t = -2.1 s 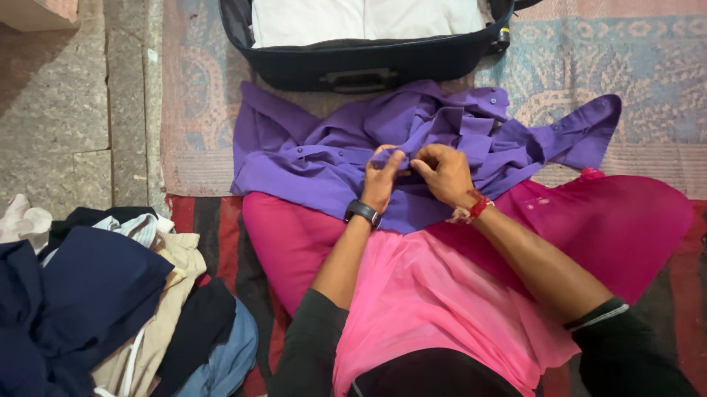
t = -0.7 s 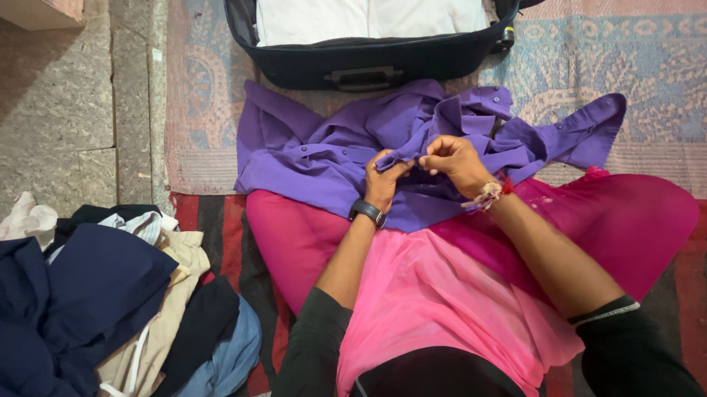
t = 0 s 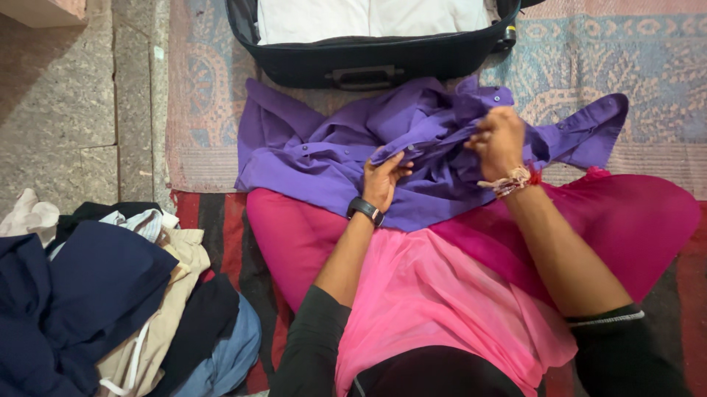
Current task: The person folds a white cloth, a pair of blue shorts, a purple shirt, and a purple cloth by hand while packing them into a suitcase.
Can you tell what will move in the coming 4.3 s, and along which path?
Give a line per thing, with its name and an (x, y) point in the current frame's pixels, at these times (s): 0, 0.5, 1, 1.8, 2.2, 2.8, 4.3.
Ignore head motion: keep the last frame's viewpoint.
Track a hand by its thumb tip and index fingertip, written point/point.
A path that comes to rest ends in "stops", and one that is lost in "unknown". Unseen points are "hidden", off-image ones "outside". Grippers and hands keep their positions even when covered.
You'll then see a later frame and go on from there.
left hand: (399, 154)/(398, 151) (392, 132)/(393, 128) (415, 162)/(407, 145) (410, 159)/(406, 150) (408, 158)/(406, 155) (411, 164)/(403, 167) (385, 145)/(390, 148)
right hand: (475, 126)/(481, 118) (428, 156)/(436, 135) (435, 156)/(430, 156) (420, 161)/(418, 166) (422, 160)/(420, 162) (425, 161)/(427, 160) (437, 151)/(437, 149)

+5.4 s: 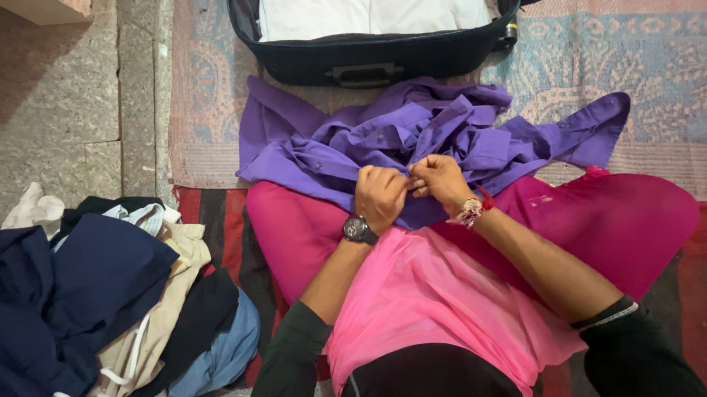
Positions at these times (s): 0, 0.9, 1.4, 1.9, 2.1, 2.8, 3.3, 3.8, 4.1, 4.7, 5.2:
left hand: (406, 183)/(404, 183) (397, 167)/(393, 167) (399, 170)/(397, 168) (395, 163)/(392, 167) (394, 164)/(392, 165) (397, 168)/(399, 161) (397, 165)/(388, 151) (378, 162)/(376, 155) (395, 171)/(391, 172) (388, 163)/(386, 164) (392, 164)/(389, 163)
right hand: (412, 166)/(413, 174) (404, 166)/(407, 173) (407, 165)/(409, 171) (409, 166)/(410, 171) (408, 169)/(407, 173) (407, 168)/(408, 170) (423, 146)/(420, 145) (427, 137)/(432, 155) (401, 163)/(401, 174) (405, 162)/(404, 166) (405, 165)/(407, 169)

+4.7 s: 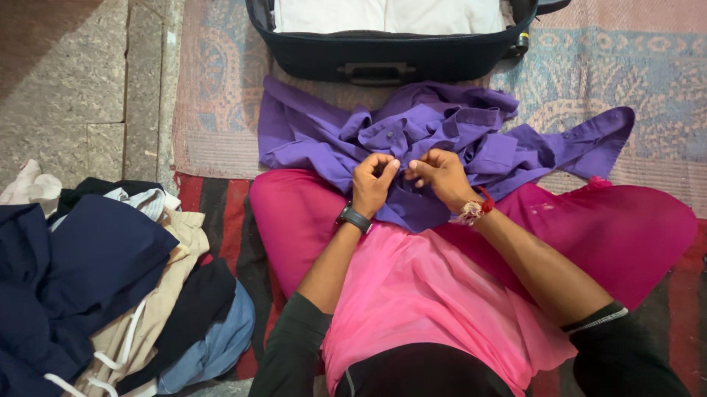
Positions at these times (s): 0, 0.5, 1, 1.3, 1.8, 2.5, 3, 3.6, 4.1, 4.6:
left hand: (397, 163)/(395, 164) (401, 164)/(398, 163) (403, 164)/(399, 164) (401, 164)/(400, 166) (359, 138)/(362, 139) (400, 164)/(401, 147) (409, 177)/(410, 167) (410, 166)/(403, 161) (463, 240)/(459, 237) (500, 320)/(494, 314)
right hand: (414, 163)/(412, 167) (413, 166)/(414, 170) (415, 170)/(422, 169) (415, 170)/(423, 168) (435, 159)/(429, 163) (490, 107)/(469, 121) (420, 161)/(417, 173) (421, 161)/(422, 156) (413, 163)/(417, 169) (418, 161)/(420, 167)

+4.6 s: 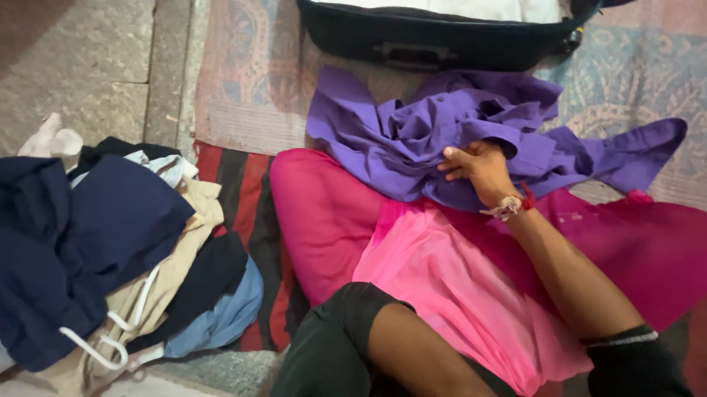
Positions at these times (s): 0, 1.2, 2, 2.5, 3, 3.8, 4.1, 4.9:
left hand: (523, 323)/(518, 316) (543, 342)/(529, 326) (434, 155)/(423, 145) (431, 150)/(429, 150) (428, 151)/(426, 151) (416, 142)/(415, 147) (361, 120)/(366, 123) (433, 184)/(400, 134)
right hand: (449, 151)/(449, 157) (445, 152)/(445, 156) (445, 153)/(441, 156) (442, 155)/(443, 155) (444, 154)/(443, 154) (452, 151)/(456, 140) (526, 114)/(529, 102) (444, 142)/(445, 141)

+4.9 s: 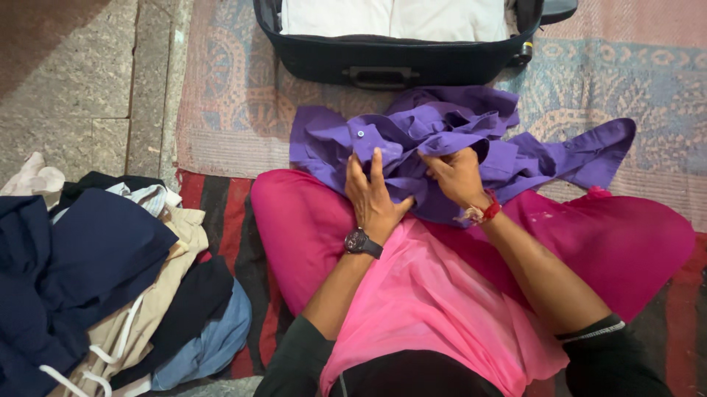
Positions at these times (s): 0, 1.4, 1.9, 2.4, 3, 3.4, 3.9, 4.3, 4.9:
purple button-up shirt: (420, 141) (435, 129) (430, 137) (430, 135) (425, 137) (421, 143) (431, 163) (433, 160) (396, 148)
left hand: (414, 196)/(376, 150) (400, 151)/(392, 162) (379, 149)/(381, 148) (408, 175)/(408, 172) (408, 171)/(408, 171) (407, 178)/(407, 177) (292, 121)/(294, 118) (421, 186)/(394, 137) (226, 124)/(210, 111)
right hand: (420, 155)/(421, 154) (427, 168)/(441, 149) (413, 181)/(422, 176) (417, 161)/(417, 159) (420, 164)/(419, 170) (429, 155)/(433, 159) (495, 150)/(489, 143) (419, 226)/(406, 222) (508, 135)/(515, 120)

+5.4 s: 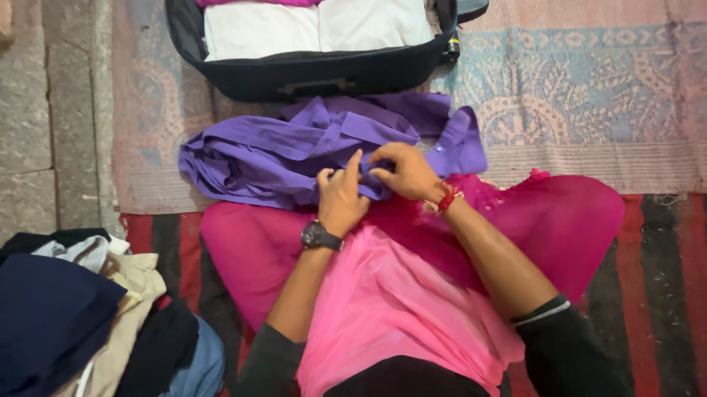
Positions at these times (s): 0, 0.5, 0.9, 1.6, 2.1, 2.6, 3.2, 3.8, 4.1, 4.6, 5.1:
purple button-up shirt: (331, 143) (334, 143) (327, 140) (325, 142) (325, 138) (320, 142) (324, 143) (332, 147) (331, 140) (342, 160) (368, 210)
left hand: (367, 192)/(359, 154) (347, 192)/(346, 177) (387, 181)/(372, 151) (385, 165)/(382, 157) (377, 158)/(371, 158) (370, 161)/(367, 163) (364, 162)/(363, 161) (378, 206)/(375, 206) (350, 164)/(346, 163) (367, 209)/(362, 207) (385, 173)/(380, 165)
right hand: (377, 172)/(374, 159) (479, 119)/(499, 94) (452, 127)/(451, 119) (390, 146)/(393, 144) (383, 148)/(382, 152) (380, 154)/(384, 156) (378, 154)/(378, 163) (432, 149)/(420, 152) (439, 168)/(438, 166) (422, 127)/(430, 123) (400, 195)/(404, 189)

